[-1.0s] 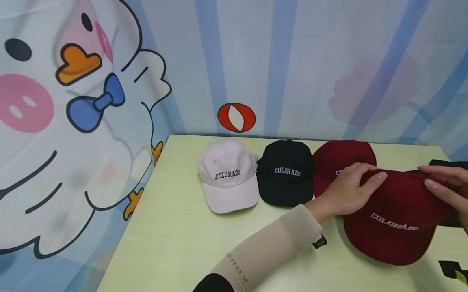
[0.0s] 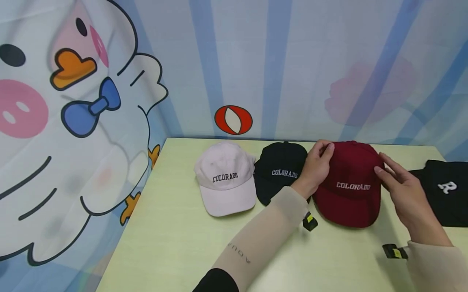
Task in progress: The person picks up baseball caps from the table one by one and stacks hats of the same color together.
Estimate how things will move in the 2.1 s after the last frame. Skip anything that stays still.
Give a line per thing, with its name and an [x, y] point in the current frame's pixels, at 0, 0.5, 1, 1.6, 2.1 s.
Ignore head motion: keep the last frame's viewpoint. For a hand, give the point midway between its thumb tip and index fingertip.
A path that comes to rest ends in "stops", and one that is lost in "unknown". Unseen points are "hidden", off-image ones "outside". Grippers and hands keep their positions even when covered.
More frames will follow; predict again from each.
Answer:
maroon Colorado baseball cap: [350, 182] [348, 180] [344, 178] [346, 180] [334, 180]
left hand: [327, 147] [327, 145] [327, 157] [326, 159] [333, 157]
right hand: [365, 159] [357, 160] [355, 161] [352, 163] [365, 165]

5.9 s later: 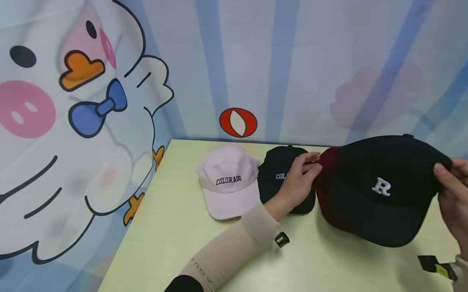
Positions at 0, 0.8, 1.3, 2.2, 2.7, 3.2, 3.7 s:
black baseball cap with white R: [383, 189] [316, 194] [301, 189] [292, 186] [291, 187] [291, 187] hidden
left hand: [314, 159] [292, 160] [277, 154] [266, 148] [264, 158] [268, 157] unknown
right hand: [410, 161] [331, 162] [317, 157] [305, 156] [308, 157] [304, 164] unknown

